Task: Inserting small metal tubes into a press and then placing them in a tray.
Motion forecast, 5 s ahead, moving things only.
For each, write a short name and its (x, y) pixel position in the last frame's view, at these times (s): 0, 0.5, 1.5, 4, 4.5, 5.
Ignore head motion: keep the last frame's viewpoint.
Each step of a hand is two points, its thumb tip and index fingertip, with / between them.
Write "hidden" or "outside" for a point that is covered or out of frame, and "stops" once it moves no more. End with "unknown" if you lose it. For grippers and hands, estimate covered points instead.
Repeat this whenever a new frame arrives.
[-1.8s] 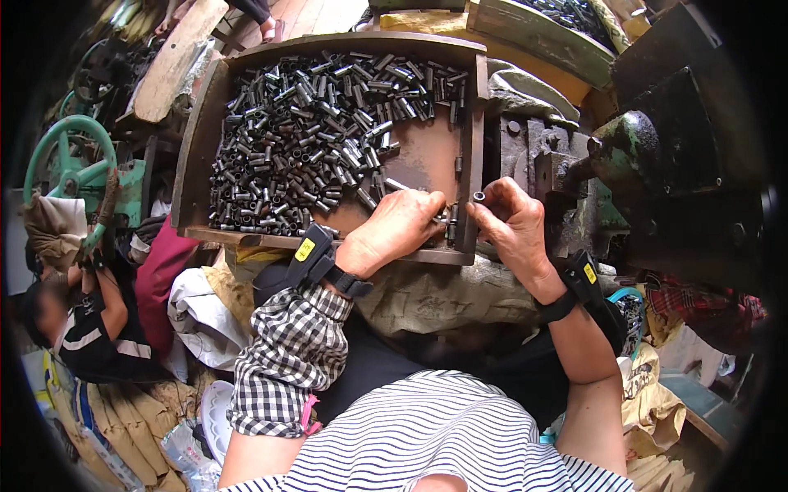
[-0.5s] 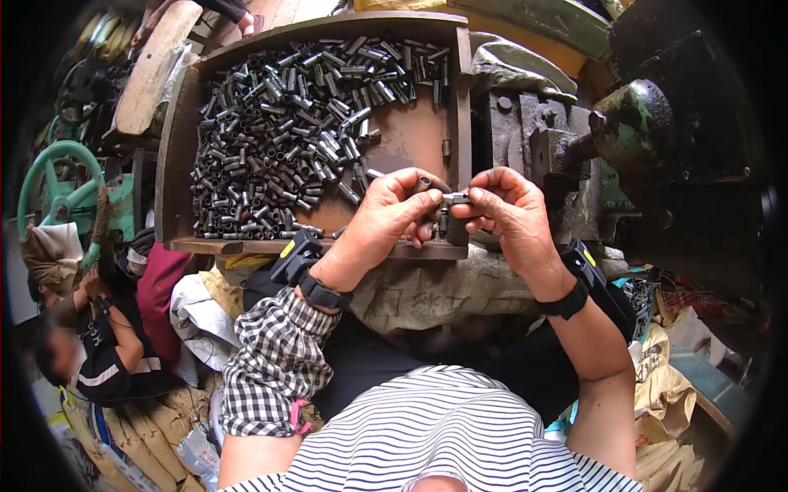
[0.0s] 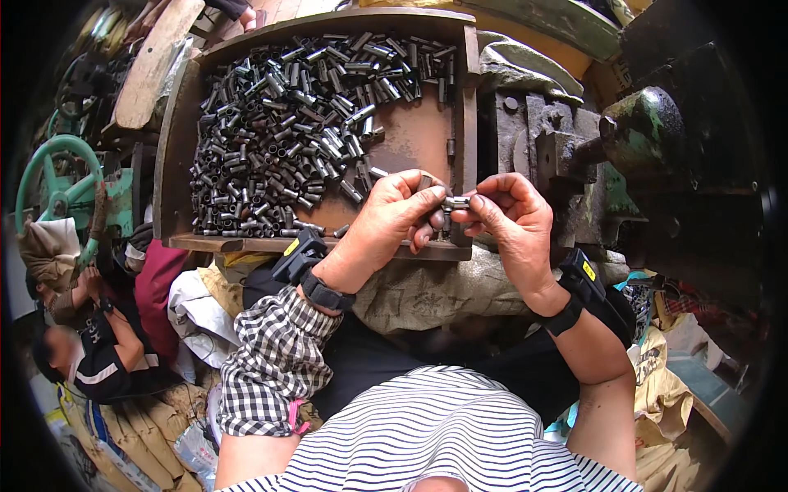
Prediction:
green press handwheel with red plaid cloth: (718, 311) (718, 311) (718, 311) hidden hidden (734, 320)
small metal tube: (457, 203) (451, 201) (375, 232) (532, 156) (531, 156) hidden
left hand: (439, 186)/(443, 196) (441, 189)/(442, 201) (366, 226)/(371, 218) (533, 158)/(534, 151) (526, 154)/(519, 147) (399, 189)/(395, 175)
right hand: (478, 197)/(480, 190) (460, 195)/(467, 191) (693, 404)/(712, 382) unknown

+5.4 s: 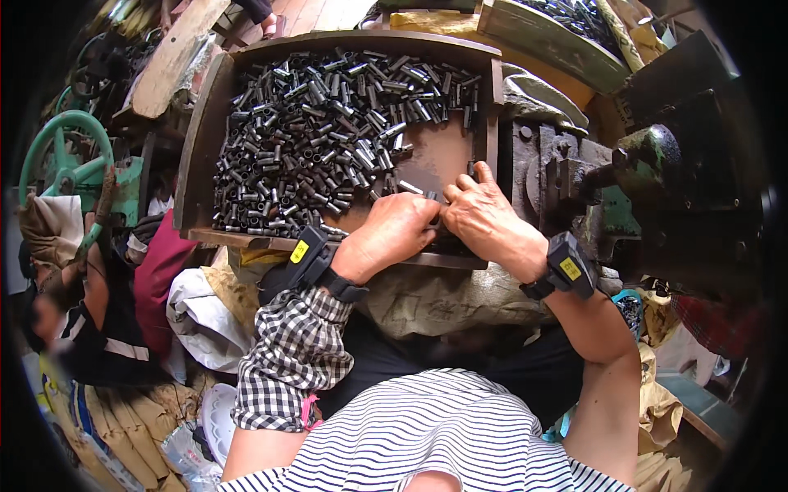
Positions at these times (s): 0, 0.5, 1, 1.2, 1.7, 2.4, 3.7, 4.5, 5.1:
small metal tube: hidden (473, 209) (484, 214) (482, 215) (482, 208) (478, 248) hidden hidden hidden
left hand: (434, 232)/(428, 218) (451, 238)/(450, 224) (463, 206)/(457, 207) (459, 200)/(459, 201) (464, 200)/(472, 199) (484, 261)/(486, 240) (451, 238)/(447, 227) (470, 207)/(467, 208) (456, 199)/(456, 197)
right hand: (456, 219)/(458, 212) (478, 219)/(493, 211) (500, 213)/(498, 208) (499, 215)/(497, 211) (503, 207)/(499, 208) (497, 238)/(488, 219) (478, 230)/(487, 219) (480, 219)/(478, 212) (487, 220)/(487, 221)

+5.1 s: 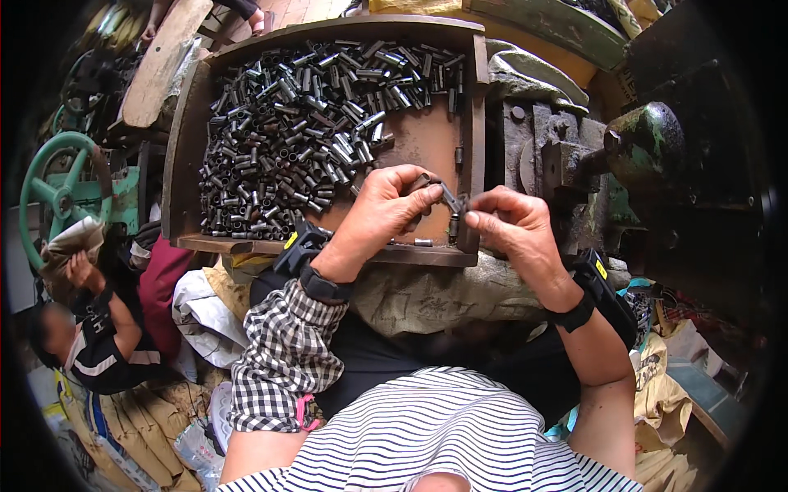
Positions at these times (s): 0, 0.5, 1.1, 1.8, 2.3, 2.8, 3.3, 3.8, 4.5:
small metal tube: (452, 202) (475, 199) stops
small metal tube: (420, 183) (426, 183) (434, 189) (431, 188) (432, 189) (433, 189) (433, 189) (436, 191) (427, 190)
left hand: (439, 190)/(440, 189) (442, 194)/(451, 189) (451, 198)/(459, 191) (447, 193)/(454, 191) (448, 193)/(455, 195) (450, 193)/(457, 201) (449, 191)/(453, 206) (459, 198)/(461, 202) (444, 195)/(449, 196)
right hand: (474, 213)/(474, 214) (490, 193)/(489, 191) (495, 196)/(491, 202) (491, 196)/(490, 199) (492, 196)/(489, 199) (493, 198)/(489, 201) (488, 204)/(489, 205) (499, 199)/(498, 204) (497, 197)/(491, 200)

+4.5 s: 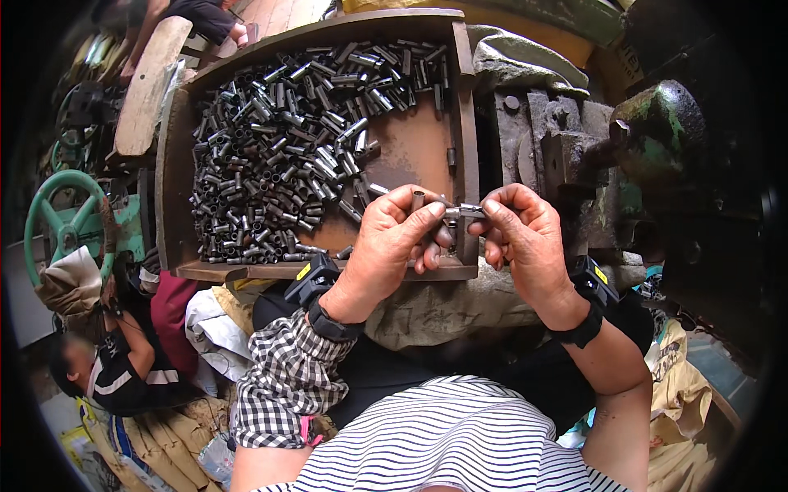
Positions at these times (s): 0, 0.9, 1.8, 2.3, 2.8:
small metal tube: (468, 212) (467, 214) (452, 232) (425, 213) (510, 183)
small metal tube: (416, 200) (415, 202) (424, 218) hidden hidden
left hand: (434, 205)/(441, 205) (439, 211)/(441, 203) (447, 233)/(446, 223) (403, 206)/(402, 202) (497, 181)/(493, 177)
right hand: (493, 202)/(488, 204) (490, 203)/(484, 210) (475, 222)/(471, 231) (586, 404)/(603, 376) (748, 334)/(755, 304)

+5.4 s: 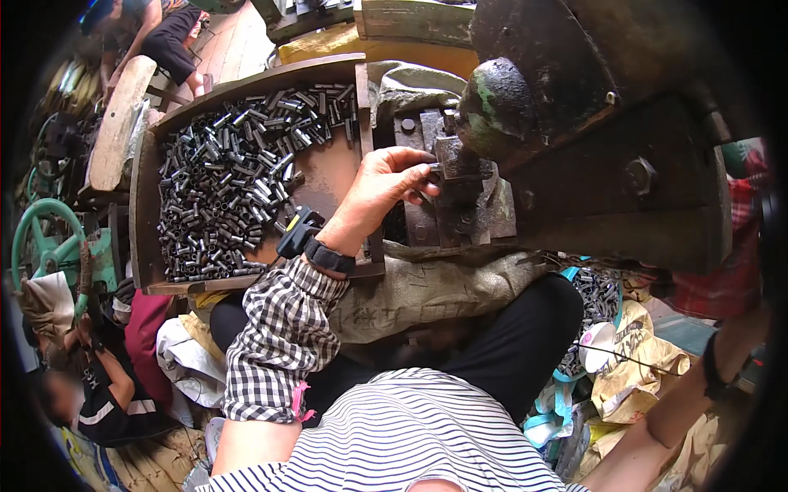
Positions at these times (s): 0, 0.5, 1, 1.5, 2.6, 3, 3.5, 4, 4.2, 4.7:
green press handwheel with red plaid cloth: hidden (721, 231) (649, 273) (649, 273) (649, 273) (649, 273) (649, 273) (649, 273) hidden hidden
small metal tube: (433, 169) (404, 177) hidden hidden hidden hidden hidden hidden hidden hidden
small metal tube: hidden hidden hidden (341, 220) (355, 224) (360, 214) (365, 202) (356, 219) (350, 224) (349, 230)
left hand: (429, 166)/(434, 160) (393, 174)/(390, 169) (288, 221)/(286, 212) (281, 227)/(279, 216) (236, 231)/(216, 226) (274, 222)/(253, 212) (312, 223)/(305, 210) (309, 219)/(306, 206) (324, 226)/(328, 214) (329, 225)/(339, 218)

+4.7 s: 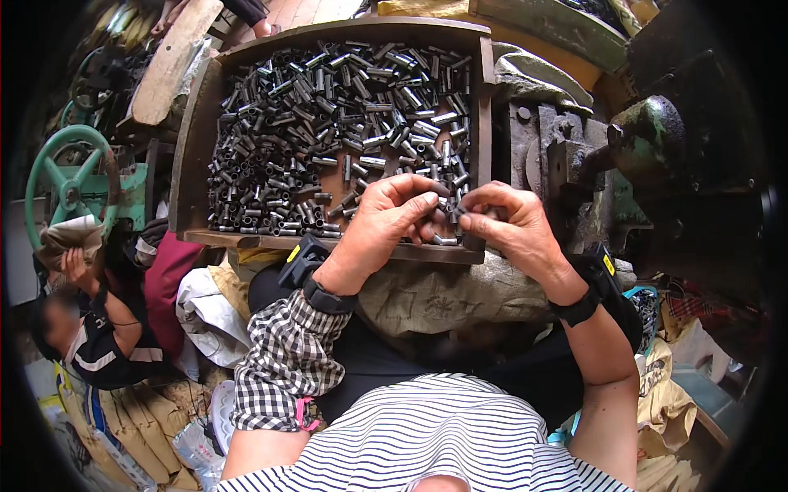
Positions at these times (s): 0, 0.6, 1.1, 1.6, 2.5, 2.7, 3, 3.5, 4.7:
small metal tube: (453, 209) (459, 199) (459, 200) (437, 246) hidden hidden hidden hidden hidden
left hand: (434, 199)/(444, 194) (437, 192)/(445, 189) (445, 194)/(448, 195) (449, 255)/(455, 229) (396, 198)/(385, 185) (394, 194)/(386, 185) (413, 186)/(411, 183) (427, 185)/(436, 187) (426, 204)/(431, 199)
right hand: (467, 218)/(464, 206) (478, 191)/(475, 194) (480, 192)/(475, 201) (458, 234)/(462, 235) (456, 205)/(463, 187) (461, 215)/(465, 197) (461, 210)/(466, 197) (468, 203)/(462, 198) (461, 205)/(462, 204)

